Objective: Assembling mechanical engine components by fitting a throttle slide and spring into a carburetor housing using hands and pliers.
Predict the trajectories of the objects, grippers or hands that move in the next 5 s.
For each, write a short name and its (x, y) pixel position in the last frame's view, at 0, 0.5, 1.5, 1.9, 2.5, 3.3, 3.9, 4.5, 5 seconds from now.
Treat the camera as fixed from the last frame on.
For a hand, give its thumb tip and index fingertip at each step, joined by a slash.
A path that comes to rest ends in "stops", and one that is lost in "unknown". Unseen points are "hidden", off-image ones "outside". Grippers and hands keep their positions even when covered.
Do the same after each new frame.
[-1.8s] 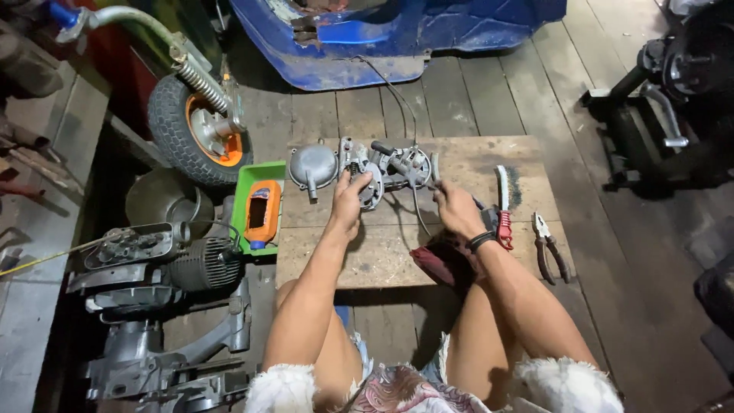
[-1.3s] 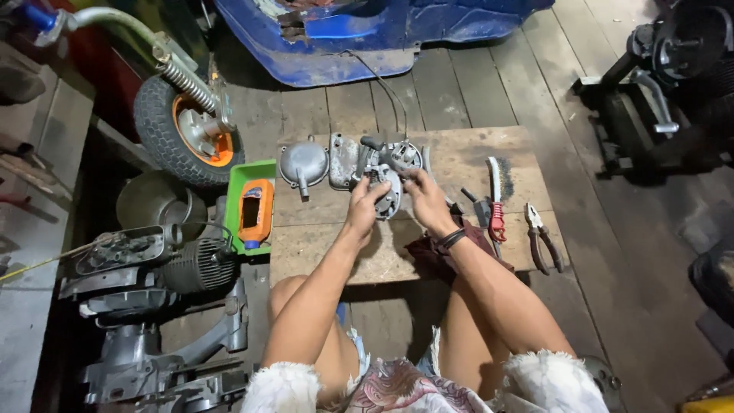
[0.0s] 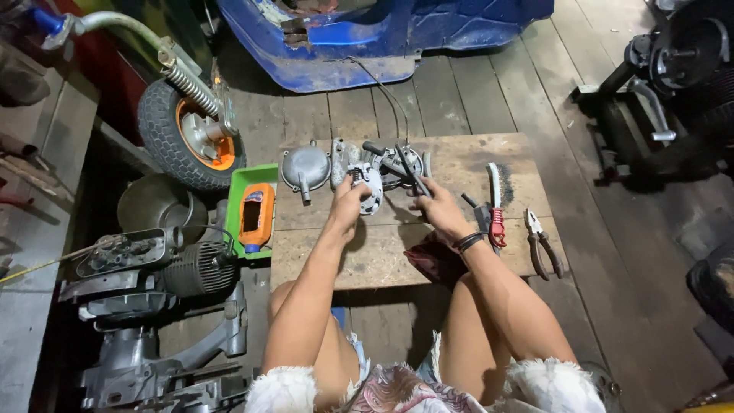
dark thin-nosed pliers: (413, 178) (418, 178) (421, 204) (420, 200) (422, 199) (426, 211) stops
left hand: (364, 191)/(361, 179) (354, 179)/(349, 162) (360, 190)/(357, 163) (360, 192)/(358, 163) (362, 192)/(360, 164) (364, 204)/(372, 171) (372, 201)/(373, 160) (371, 201)/(372, 161) (372, 205)/(375, 166)
right hand: (412, 201)/(413, 179) (423, 196)/(422, 182) (436, 217)/(427, 204) (436, 215)/(425, 200) (439, 214)/(429, 198) (445, 224)/(430, 207) (442, 223)/(433, 203) (454, 225)/(437, 203) (447, 224)/(433, 201)

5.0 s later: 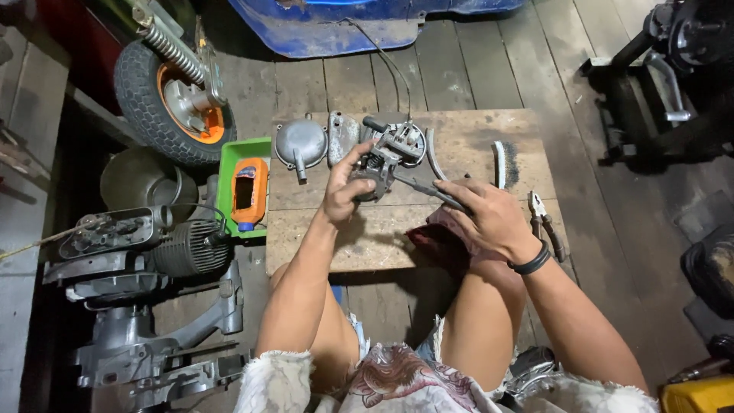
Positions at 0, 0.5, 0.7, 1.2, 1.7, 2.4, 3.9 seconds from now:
left hand: (373, 186)/(376, 144) (383, 183)/(380, 138) (380, 183)/(378, 135) (384, 190)/(384, 142) (386, 190)/(385, 144) stops
right hand: (452, 208)/(438, 183) (457, 208)/(444, 185) (460, 210)/(443, 184) (452, 210)/(442, 185) (461, 210)/(446, 186) (462, 213)/(448, 188) (462, 212)/(454, 189)

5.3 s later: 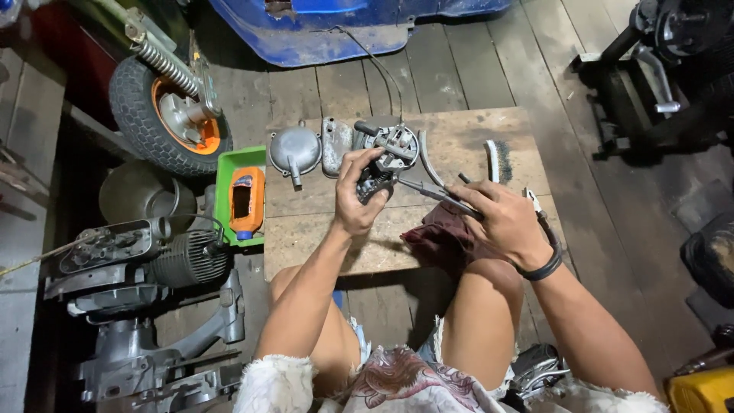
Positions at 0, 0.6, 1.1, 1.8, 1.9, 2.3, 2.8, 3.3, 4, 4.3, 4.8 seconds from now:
left hand: (391, 192)/(382, 151) (373, 189)/(373, 152) (386, 190)/(380, 144) (388, 192)/(383, 146) (389, 193)/(384, 146) (389, 192)/(383, 146) (386, 191)/(381, 146) (382, 191)/(381, 149) (391, 192)/(386, 148) (381, 193)/(383, 155) (382, 187)/(380, 147)

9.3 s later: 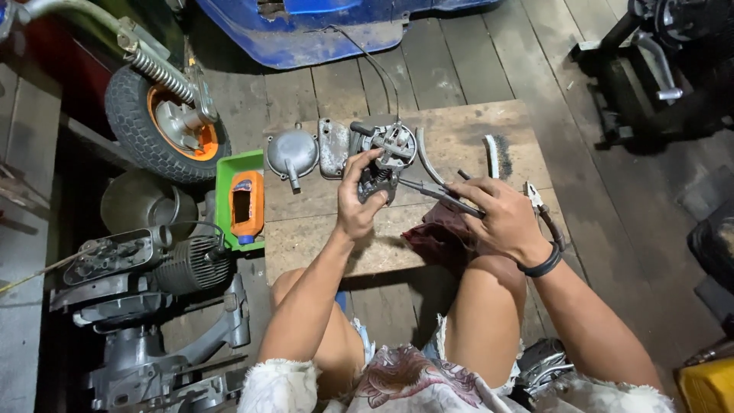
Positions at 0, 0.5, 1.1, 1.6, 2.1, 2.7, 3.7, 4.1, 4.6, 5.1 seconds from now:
round metal carburetor part with spring: (378, 180) (378, 177) (380, 180) (380, 179) (379, 180) (378, 183) (360, 161) (374, 164) (378, 180) (379, 188)
dark thin-nosed pliers: (442, 195) (440, 196) (441, 197) (441, 196) (440, 197) (436, 205) (428, 215) stops
small metal screw: hidden hidden hidden hidden hidden hidden (438, 180) (400, 156) (404, 174) (404, 181)
left hand: (391, 193)/(383, 150) (385, 190)/(377, 145) (387, 194)/(383, 149) (387, 195)/(382, 150) (385, 195)/(380, 147) (376, 192)/(372, 154) (351, 159)/(343, 144) (376, 167)/(370, 149) (379, 188)/(377, 166) (374, 189)/(374, 171)
right hand: (464, 212)/(454, 188) (462, 210)/(455, 191) (460, 211)/(453, 189) (461, 210)/(455, 190) (463, 212)/(452, 189) (454, 221)/(443, 194) (439, 183)/(443, 179) (405, 164)/(403, 159) (407, 186)/(407, 188) (406, 192)/(412, 194)

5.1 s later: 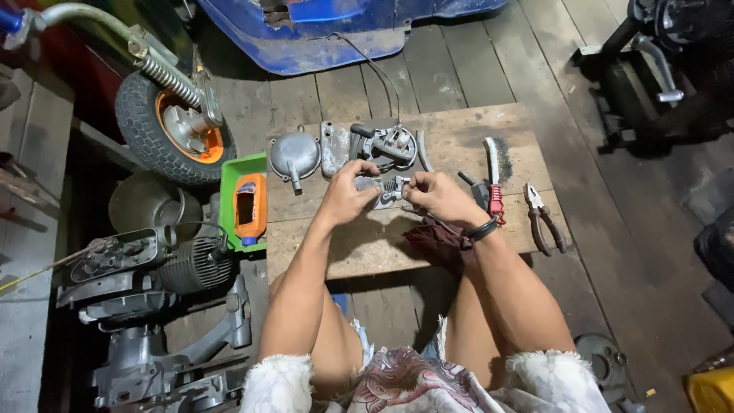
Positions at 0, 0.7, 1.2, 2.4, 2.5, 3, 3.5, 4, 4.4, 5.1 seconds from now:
left hand: (376, 191)/(377, 174) (371, 191)/(373, 181) (376, 187)/(376, 174) (375, 192)/(375, 176) (376, 192)/(375, 176) (377, 193)/(376, 175) (372, 186)/(371, 175) (362, 184)/(364, 172) (366, 190)/(365, 175) (374, 196)/(374, 178)
right hand: (408, 194)/(414, 196) (400, 201)/(406, 199) (405, 198)/(410, 195) (402, 201)/(408, 196) (404, 198)/(406, 192) (407, 199)/(408, 199) (401, 197)/(403, 194) (398, 190)/(403, 186) (404, 192)/(408, 191) (409, 200)/(411, 201)

